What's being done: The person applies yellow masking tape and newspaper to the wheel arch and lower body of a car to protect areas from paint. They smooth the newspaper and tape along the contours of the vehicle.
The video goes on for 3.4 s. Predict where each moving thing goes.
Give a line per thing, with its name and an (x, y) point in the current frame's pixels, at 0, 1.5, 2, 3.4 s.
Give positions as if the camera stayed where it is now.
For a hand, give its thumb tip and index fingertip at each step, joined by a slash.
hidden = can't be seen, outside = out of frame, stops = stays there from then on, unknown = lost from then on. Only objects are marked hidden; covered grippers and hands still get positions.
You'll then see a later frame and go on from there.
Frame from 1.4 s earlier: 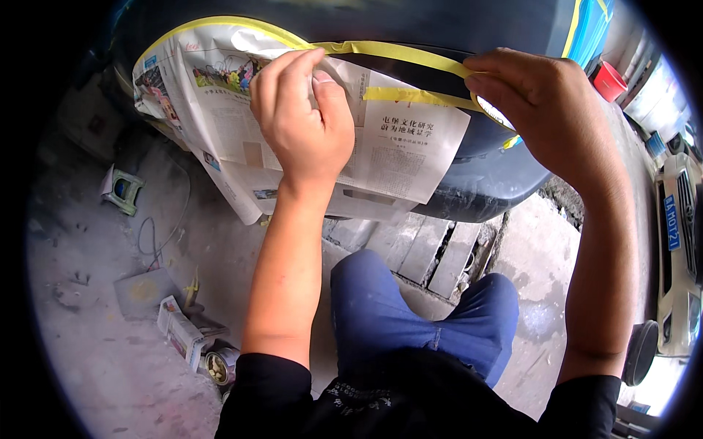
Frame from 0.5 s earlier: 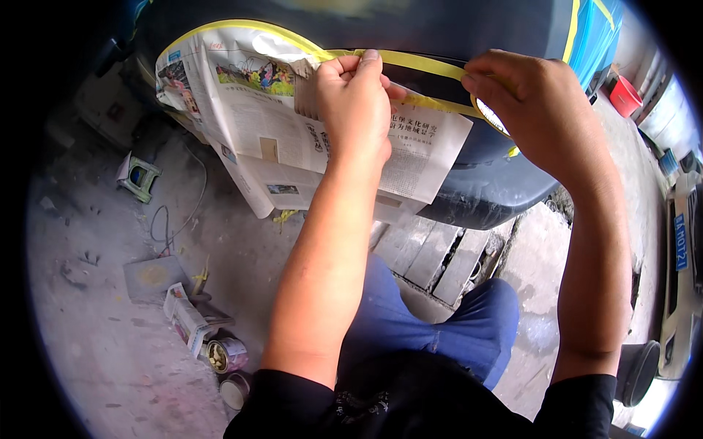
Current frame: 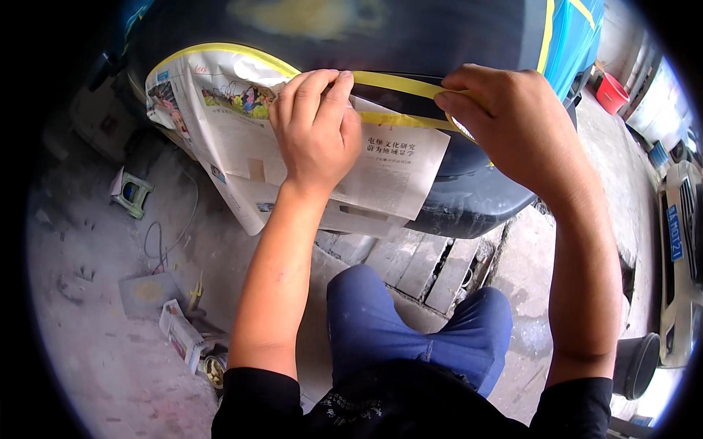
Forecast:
yellow masking tape roll: (464, 119) (548, 129) (545, 124) (553, 117)
left hand: (342, 102)/(351, 77) (363, 115)/(374, 76) (383, 117)/(389, 76) (465, 127)/(483, 89)
right hand: (450, 96)/(458, 101) (531, 116)/(547, 124) (532, 102)/(555, 123) (532, 94)/(547, 103)

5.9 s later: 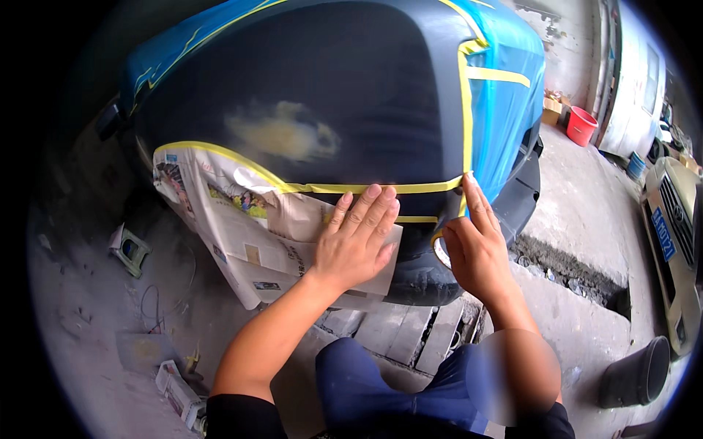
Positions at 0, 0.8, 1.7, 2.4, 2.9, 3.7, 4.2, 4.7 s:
yellow masking tape roll: (443, 248) (432, 249) outside (286, 385) (142, 299) (161, 235) (155, 222) (151, 213)
left hand: (384, 244)/(394, 200) (325, 231)/(298, 192) (321, 257)/(302, 211) outside (177, 415)/(181, 413) (158, 387)/(162, 395) (113, 295)/(114, 299) (116, 280)/(117, 286)
right hand: (449, 230)/(455, 230) (443, 231)/(444, 228) outside (281, 403)/(279, 352) (137, 287)/(147, 306) (154, 253)/(160, 255) (166, 244)/(170, 246) (148, 215)/(152, 217)

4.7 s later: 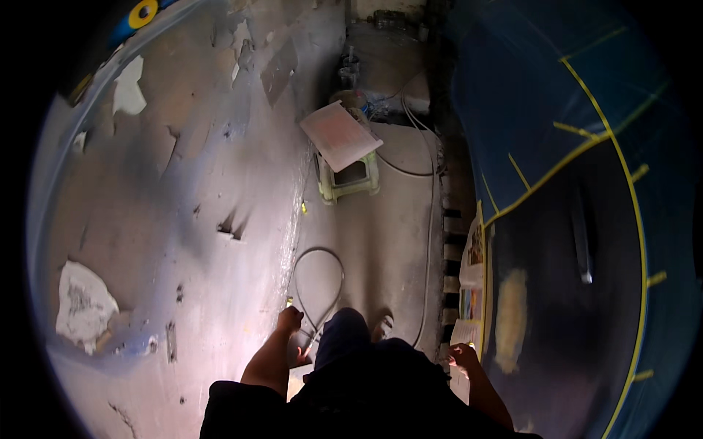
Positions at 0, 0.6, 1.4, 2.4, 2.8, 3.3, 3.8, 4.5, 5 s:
yellow masking tape roll: (454, 357) (429, 197) (397, 147) hidden hidden (474, 186) (376, 67) (369, 173) (421, 162)
folded newspaper sheet with orange photo: (341, 135) (341, 135) (342, 132) (426, 121) (466, 150) (399, 127) (336, 144) (328, 134) (407, 97)
folded newspaper sheet with pink print: hidden hidden hidden hidden hidden (460, 155) (370, 38) (350, 125) (350, 125)
left hand: (303, 312)/(298, 315) (329, 185)/(329, 189) (327, 162)/(321, 168) (396, 78)/(400, 81) (428, 91)/(426, 89) (368, 104)/(368, 106) (329, 160)/(329, 161) (308, 141)/(309, 144) (373, 73)/(376, 78)
right hand: (448, 352)/(448, 352) (409, 201)/(414, 209) (378, 147)/(381, 150) (466, 163)/(455, 163) (490, 202)/(487, 197) (479, 165)/(476, 165) (382, 56)/(381, 56) (361, 162)/(359, 166) (427, 121)/(425, 123)

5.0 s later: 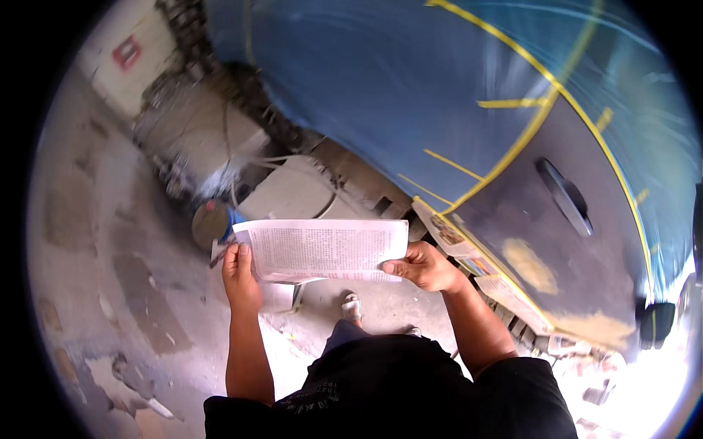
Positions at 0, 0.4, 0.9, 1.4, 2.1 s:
yellow masking tape roll: (388, 276) (486, 243) hidden hidden hidden
folded newspaper sheet with orange photo: (322, 249) (457, 255) (485, 245) (552, 242) (469, 290)
left hand: (243, 246)/(249, 244) (470, 284)/(427, 215) (408, 204)/(413, 190) (428, 293)/(433, 249) (357, 364)/(366, 356)
right hand: (383, 267)/(373, 260) (444, 279)/(451, 266) (562, 241)/(540, 227) (656, 186)/(642, 173) (614, 255)/(604, 241)

